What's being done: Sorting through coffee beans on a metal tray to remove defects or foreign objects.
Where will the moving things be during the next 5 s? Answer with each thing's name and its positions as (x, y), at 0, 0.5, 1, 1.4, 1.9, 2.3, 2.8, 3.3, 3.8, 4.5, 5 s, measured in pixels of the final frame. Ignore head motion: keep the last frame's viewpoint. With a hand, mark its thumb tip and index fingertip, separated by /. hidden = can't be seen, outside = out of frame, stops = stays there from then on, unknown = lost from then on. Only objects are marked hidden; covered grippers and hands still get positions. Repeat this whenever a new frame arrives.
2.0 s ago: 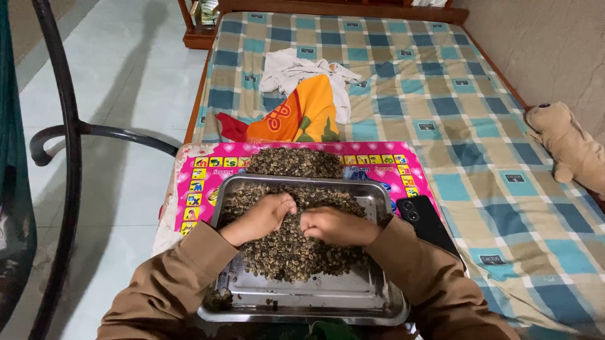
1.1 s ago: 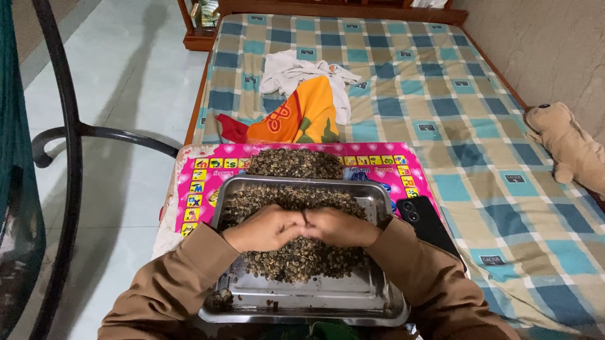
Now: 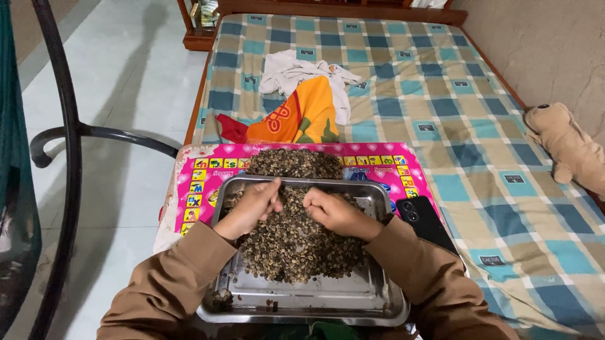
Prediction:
left hand: (278, 179)/(273, 201) (293, 220)/(280, 219) (288, 202)/(296, 213) (293, 199)/(296, 206) (302, 221)/(295, 222) (295, 216)/(287, 224) (298, 214)/(295, 228) (303, 262)/(295, 256) (289, 204)/(294, 212) (301, 261)/(295, 260) (290, 234)/(277, 210)
right hand: (307, 210)/(304, 206) (329, 173)/(323, 191) (309, 234)/(311, 233) (308, 231)/(312, 217) (313, 198)/(307, 195) (308, 248)/(304, 235) (316, 199)/(306, 192) (312, 232)/(309, 225) (314, 203)/(300, 203) (310, 210)/(309, 219) (310, 241)/(308, 234)

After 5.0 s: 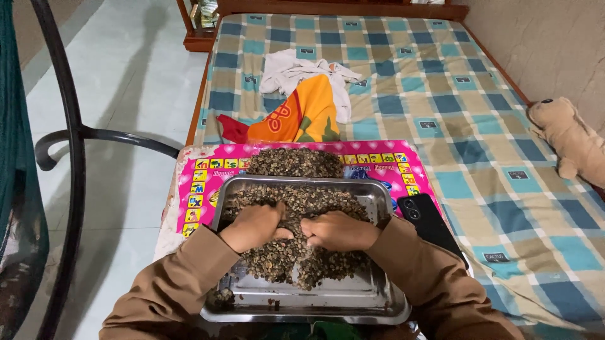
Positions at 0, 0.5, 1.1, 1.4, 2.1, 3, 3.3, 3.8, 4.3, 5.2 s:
left hand: (291, 232)/(277, 210) (292, 204)/(296, 204) (295, 211)/(303, 210) (302, 271)/(285, 258) (297, 253)/(292, 236) (285, 188)/(274, 209) (303, 266)/(304, 246) (292, 207)/(288, 210) (295, 217)/(272, 203) (296, 211)/(300, 223)
right hand: (311, 239)/(309, 233) (314, 203)/(305, 195) (308, 243)/(303, 236) (305, 207)/(312, 213) (312, 238)/(310, 233) (310, 245)/(311, 234) (313, 195)/(306, 195) (302, 240)/(304, 223) (310, 217)/(298, 210) (309, 218)/(303, 218)

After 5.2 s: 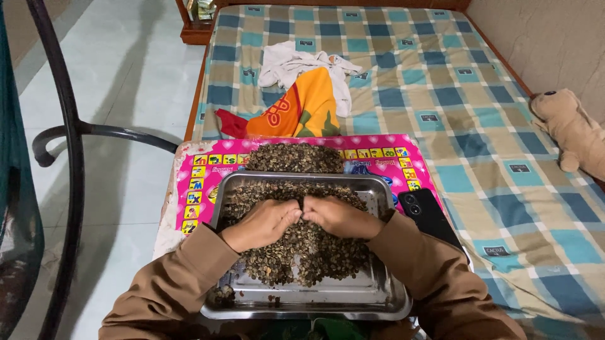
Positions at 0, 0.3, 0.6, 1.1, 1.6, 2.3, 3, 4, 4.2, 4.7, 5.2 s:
left hand: (296, 207)/(300, 219) (291, 200)/(294, 217) (295, 206)/(295, 222) (284, 222)/(292, 214) (286, 192)/(297, 198) (292, 204)/(291, 209) (296, 224)/(291, 226) (297, 221)/(296, 222) (290, 202)/(298, 208) (286, 155)/(297, 149) (256, 199)/(261, 184)
right hand: (309, 214)/(303, 214) (314, 202)/(301, 206) (310, 240)/(305, 227) (316, 193)/(305, 198) (311, 212)/(299, 209) (310, 238)/(304, 220) (315, 194)/(306, 197) (306, 211)/(308, 201) (315, 232)/(315, 221) (314, 166)/(316, 172) (359, 184)/(348, 166)

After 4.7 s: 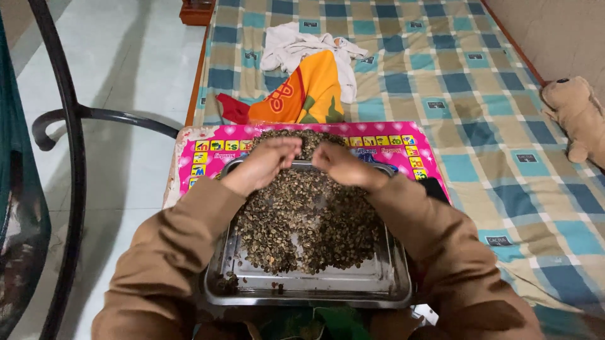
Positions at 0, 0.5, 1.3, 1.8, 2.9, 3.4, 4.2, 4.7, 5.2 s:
loose heap of unsorted coffee beans: (302, 219) (302, 219) (298, 219) (299, 221) (315, 234) (282, 190) (299, 214) stops
left hand: (289, 145)/(300, 140) (259, 189)/(263, 175) (250, 281)/(265, 215) (265, 209)/(273, 186) (306, 223)/(319, 223) unknown
right hand: (317, 156)/(318, 163) (362, 175)/(352, 157) (369, 266)/(360, 218) (338, 271)/(315, 228) (308, 211)/(302, 194) (308, 203)/(300, 185) (321, 190)/(309, 192) (320, 190)/(315, 190) (329, 184)/(324, 180)

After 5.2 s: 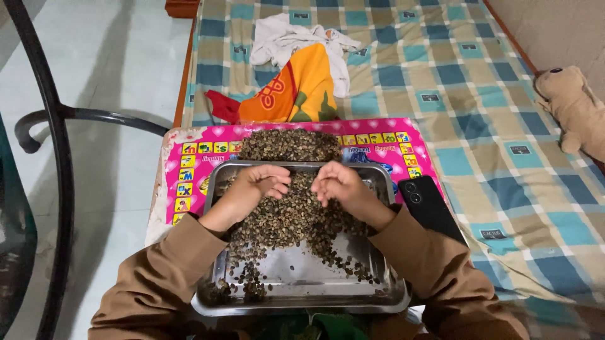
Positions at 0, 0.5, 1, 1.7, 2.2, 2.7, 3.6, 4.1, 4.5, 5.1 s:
left hand: (274, 179)/(286, 173) (297, 193)/(295, 188) (282, 182)/(289, 181) (303, 219)/(299, 202) (294, 203)/(288, 203) (296, 200)/(288, 211) (297, 207)/(288, 211) (291, 191)/(289, 211) (290, 190)/(292, 202) (296, 203)/(287, 206)
right hand: (323, 183)/(317, 179) (314, 197)/(312, 192) (312, 190)/(306, 192) (320, 184)/(311, 184) (312, 214)/(302, 205) (320, 187)/(311, 185) (314, 195)/(307, 201) (307, 227)/(302, 212) (311, 193)/(305, 199) (302, 219)/(299, 202)

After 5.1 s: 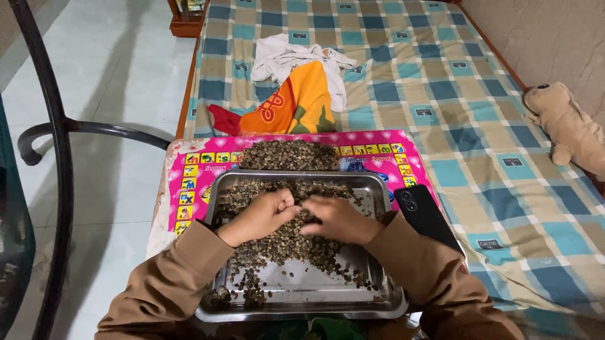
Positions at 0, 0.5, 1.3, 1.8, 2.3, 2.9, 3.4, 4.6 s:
left hand: (295, 209)/(286, 212) (281, 178)/(276, 201) (293, 214)/(292, 208) (293, 209)/(285, 212) (293, 196)/(275, 221) (295, 245)/(286, 228) (294, 214)/(279, 218) (290, 193)/(279, 215)
right hand: (302, 224)/(298, 208) (318, 194)/(307, 197) (311, 216)/(303, 207) (302, 220)/(302, 206) (314, 195)/(306, 193) (320, 187)/(308, 188) (302, 224)/(309, 222) (305, 215)/(300, 205)

